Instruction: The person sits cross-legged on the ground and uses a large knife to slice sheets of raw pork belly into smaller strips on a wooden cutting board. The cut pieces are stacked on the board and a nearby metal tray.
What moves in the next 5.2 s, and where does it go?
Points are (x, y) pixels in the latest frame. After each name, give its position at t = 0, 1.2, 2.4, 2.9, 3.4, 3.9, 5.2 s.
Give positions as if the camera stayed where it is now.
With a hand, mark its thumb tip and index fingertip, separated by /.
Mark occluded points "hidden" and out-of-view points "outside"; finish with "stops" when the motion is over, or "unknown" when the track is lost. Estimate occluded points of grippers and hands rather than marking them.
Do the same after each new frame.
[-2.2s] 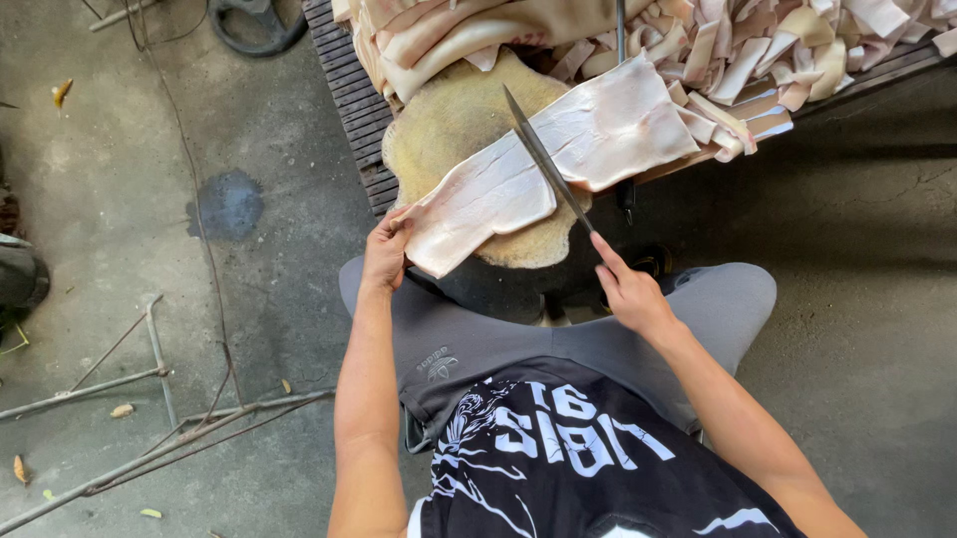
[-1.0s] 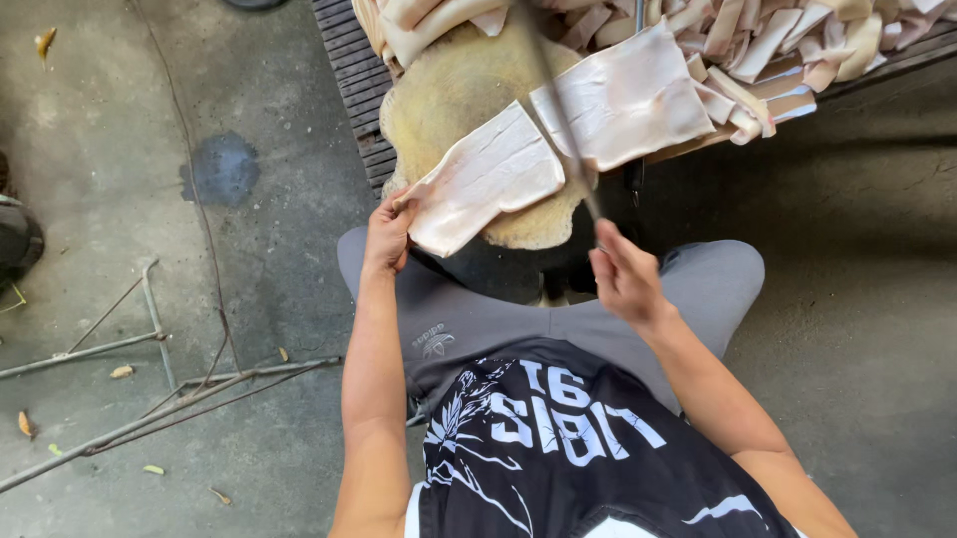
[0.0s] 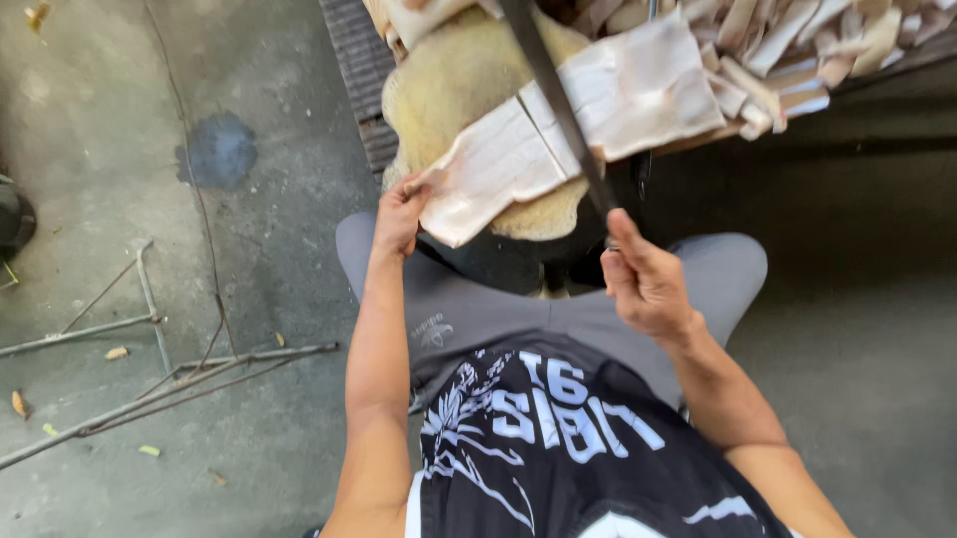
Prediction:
large machete knife: (565, 117) (526, 171) (561, 135) (544, 155) (553, 135) (580, 136) (705, 130)
long pork belly sheet: (490, 167) (502, 214) (453, 122) (427, 130) stops
small pork scrap: hidden (532, 159) (548, 152) (534, 150) (534, 147) (538, 146) (573, 107)
left hand: (429, 186)/(432, 174) (504, 263)/(484, 240) (414, 138)/(410, 108) (508, 164)/(503, 154) (522, 161)/(515, 155) (536, 152)/(520, 135) (593, 114)/(582, 108)
right hand: (606, 261)/(617, 215) (570, 278)/(569, 243) (599, 277)/(607, 238) (589, 276)/(588, 237) (599, 279)/(607, 241) (608, 273)/(618, 230) (675, 267)/(705, 226)

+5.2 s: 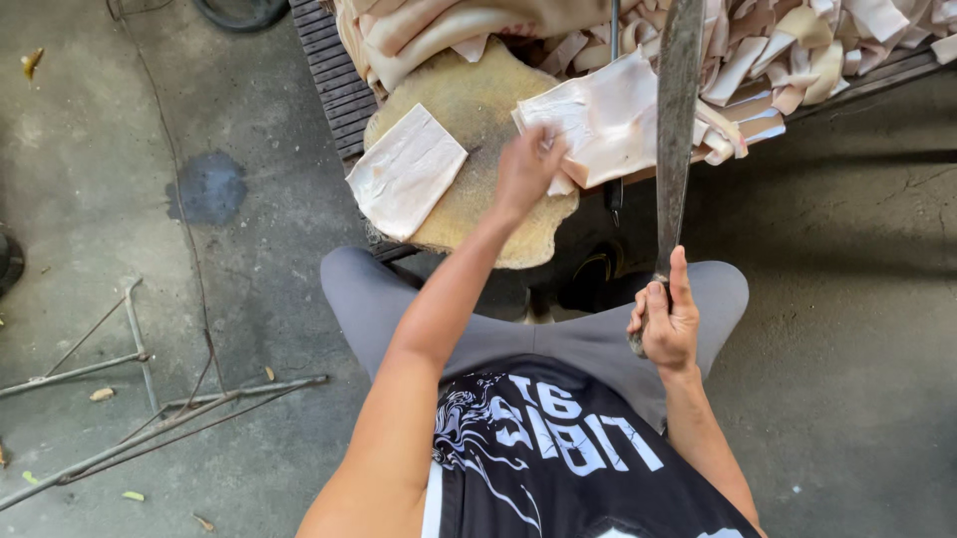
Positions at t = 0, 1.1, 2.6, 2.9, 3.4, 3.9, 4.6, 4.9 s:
large machete knife: (673, 157) (548, 189) (519, 152) (488, 188) (514, 166) (484, 183) (488, 181) (520, 165)
long pork belly sheet: (407, 170) (481, 182) (482, 200) (481, 202) (474, 209) (477, 206) (474, 199) (470, 202)
left hand: (569, 143)/(559, 138) (441, 173)/(429, 153) (431, 206)/(430, 200) (430, 208)/(429, 200) (440, 195)/(438, 188) (439, 198)/(440, 189) (455, 234)/(453, 235) (443, 232)/(447, 239)
right hand: (653, 288)/(679, 248) (574, 263)/(587, 228) (572, 288)/(572, 242) (541, 288)/(532, 253) (560, 267)/(559, 230) (539, 290)/(535, 255) (530, 288)/(528, 253) (564, 307)/(571, 269)

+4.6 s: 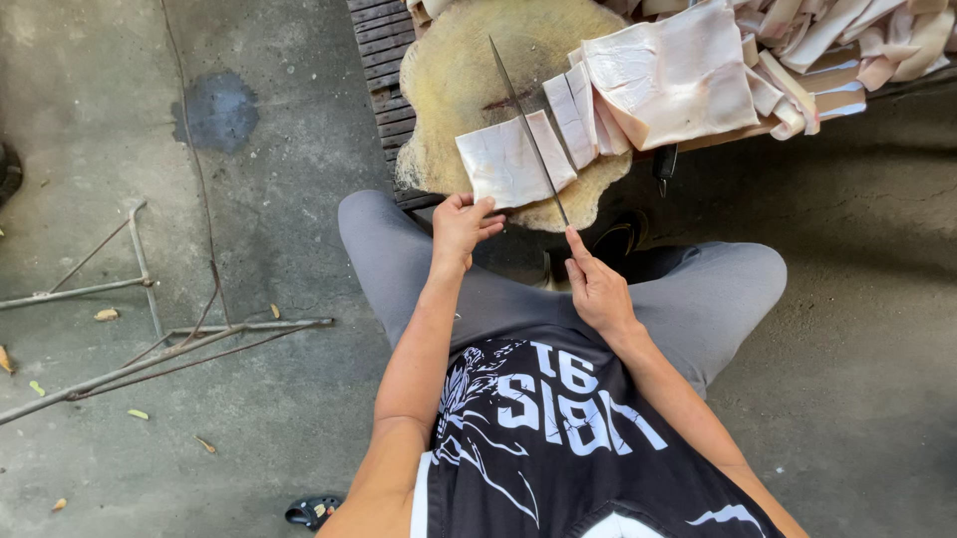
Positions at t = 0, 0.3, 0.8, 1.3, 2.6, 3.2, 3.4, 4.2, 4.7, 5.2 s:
large machete knife: (534, 143) (580, 129) (554, 140) (579, 135) (550, 133) (650, 135) (738, 131) (725, 135) outside (851, 149)
long pork belly sheet: (513, 161) (507, 164) (500, 166) (502, 154) (508, 153) (533, 138) (549, 135) (571, 142) outside hidden
wide pork belly sheet: (668, 75) (668, 75) (668, 75) (668, 75) (668, 75) (668, 75) (668, 75) (668, 75) (668, 75) (721, 74)
left hand: (488, 197)/(485, 198) (476, 194)/(478, 201) (476, 188)/(477, 186) (466, 152)/(459, 143) (443, 162)/(442, 151) (510, 156)/(518, 125) (558, 166)/(603, 121) (554, 135)/(558, 124) outside (674, 75)/(645, 35)
right hand: (566, 262)/(568, 224) (607, 287)/(624, 248) (591, 258)/(596, 223) (613, 301)/(639, 274) (596, 301)/(607, 276) (652, 273)/(674, 228) (706, 262)/(743, 220) (696, 274)/(726, 236) (823, 308)/(887, 282) (765, 286)/(811, 253)

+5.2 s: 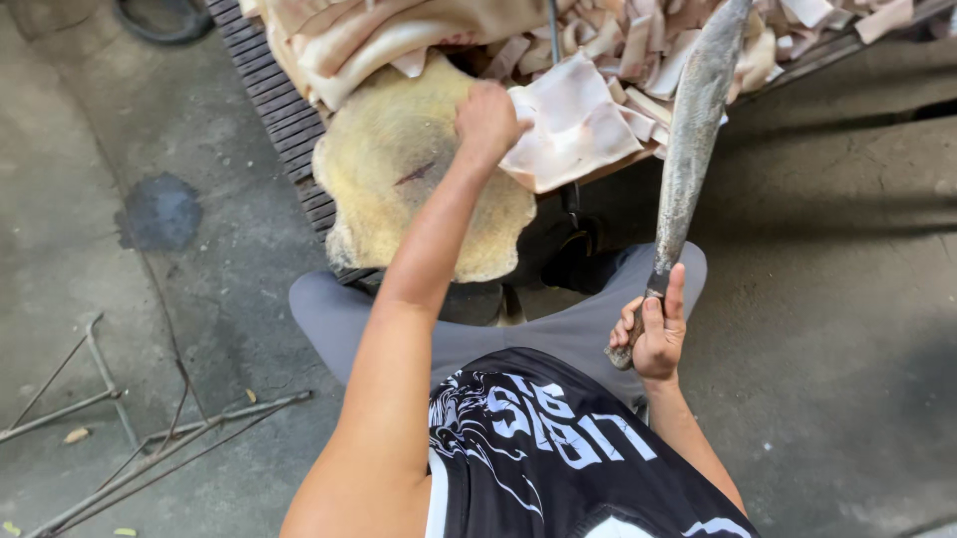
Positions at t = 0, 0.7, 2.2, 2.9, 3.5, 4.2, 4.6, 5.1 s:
large machete knife: (685, 172) (548, 183) (466, 168) (443, 198) (478, 194) (438, 184) (407, 216) (428, 208)
wide pork belly sheet: (568, 126) (443, 228) (404, 229) (410, 229) (412, 226) (426, 212) (431, 204) (412, 213)
left hand: (533, 130)/(499, 101) (378, 224)/(378, 215) (340, 236)/(341, 226) (346, 240)/(345, 228) (357, 239)/(355, 227) (362, 251)/(361, 244) (365, 247)/(360, 238) (395, 275)/(358, 256)
right hand: (652, 303)/(682, 267) (578, 315)/(587, 273) (519, 278)/(517, 238) (501, 308)/(485, 285) (515, 333)/(522, 310) (506, 311)/(498, 267) (475, 312)/(464, 280) (493, 351)/(491, 327)

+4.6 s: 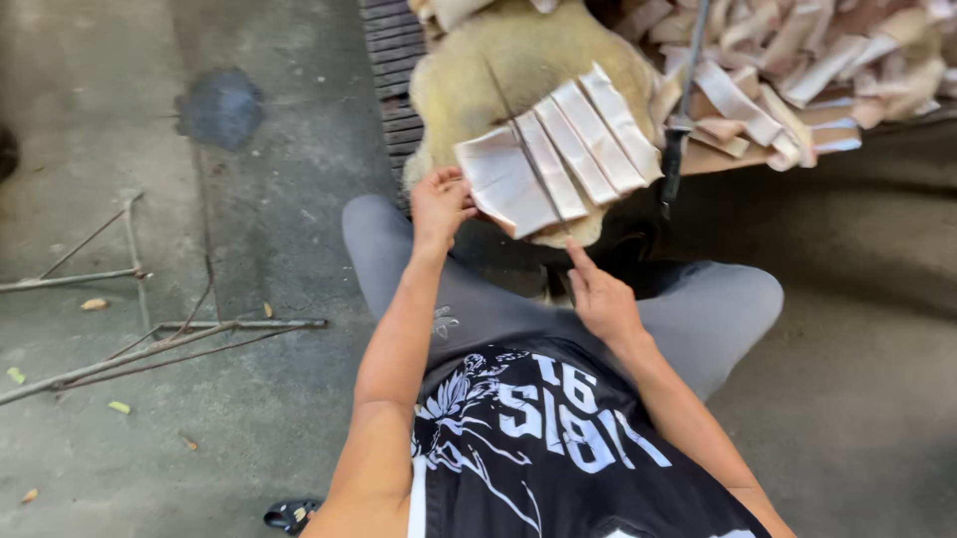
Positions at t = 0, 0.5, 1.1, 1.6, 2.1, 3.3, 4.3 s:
large machete knife: (531, 157) (597, 149) (553, 135) (527, 151) (533, 174) (547, 146) (680, 169)
wide pork belly sheet: (550, 152) (536, 156) (561, 141) (574, 130) (590, 135) (581, 121) (595, 122)
left hand: (468, 180)/(463, 170) (496, 216)/(466, 186) (499, 205)/(478, 184) (477, 179)/(459, 159) (508, 158)/(496, 127) (509, 115)/(499, 98) (569, 116)/(538, 70)
right hand: (571, 273)/(570, 238) (614, 314)/(639, 287) (591, 272)/(598, 227) (565, 270)/(568, 231) (577, 289)/(575, 249) (589, 268)/(589, 225) (673, 280)/(692, 240)

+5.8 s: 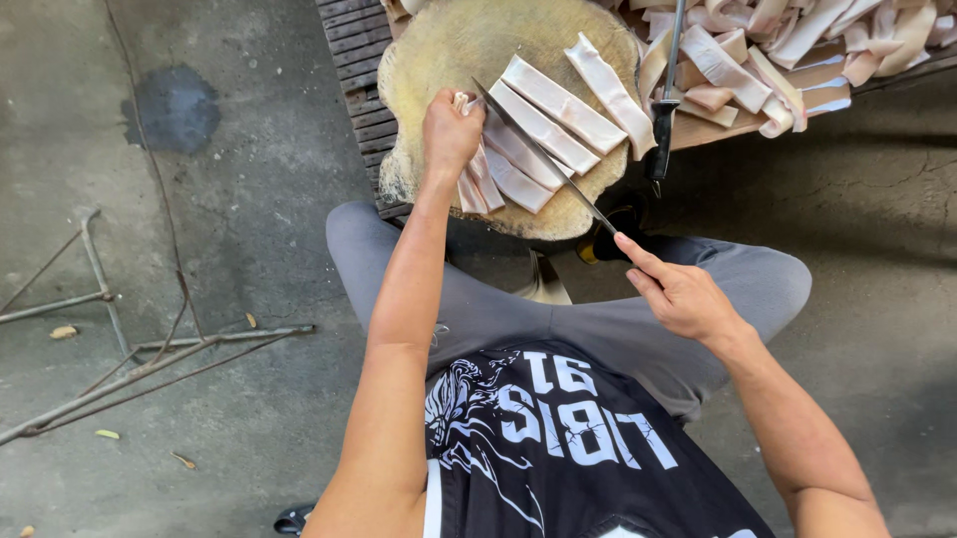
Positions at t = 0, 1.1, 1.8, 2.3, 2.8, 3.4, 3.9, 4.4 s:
large machete knife: (553, 164) (535, 113) (742, 140) (735, 133) (730, 146) (779, 161) (775, 157) (725, 150)
wide pork belly sheet: (535, 142) (539, 137) (581, 138) (562, 157) (555, 169) outside hidden hidden
left hand: (479, 106)/(469, 99) (499, 109)/(483, 100) (548, 176)/(623, 75) (507, 183)/(595, 130) (527, 137)/(547, 132) outside outside outside
right hand: (633, 277)/(622, 233) (617, 210)/(602, 171) (721, 258)/(756, 215) (709, 264)/(741, 224) (697, 266)/(727, 230) (731, 267)/(754, 236) (732, 258)/(758, 227) (705, 258)/(727, 222)

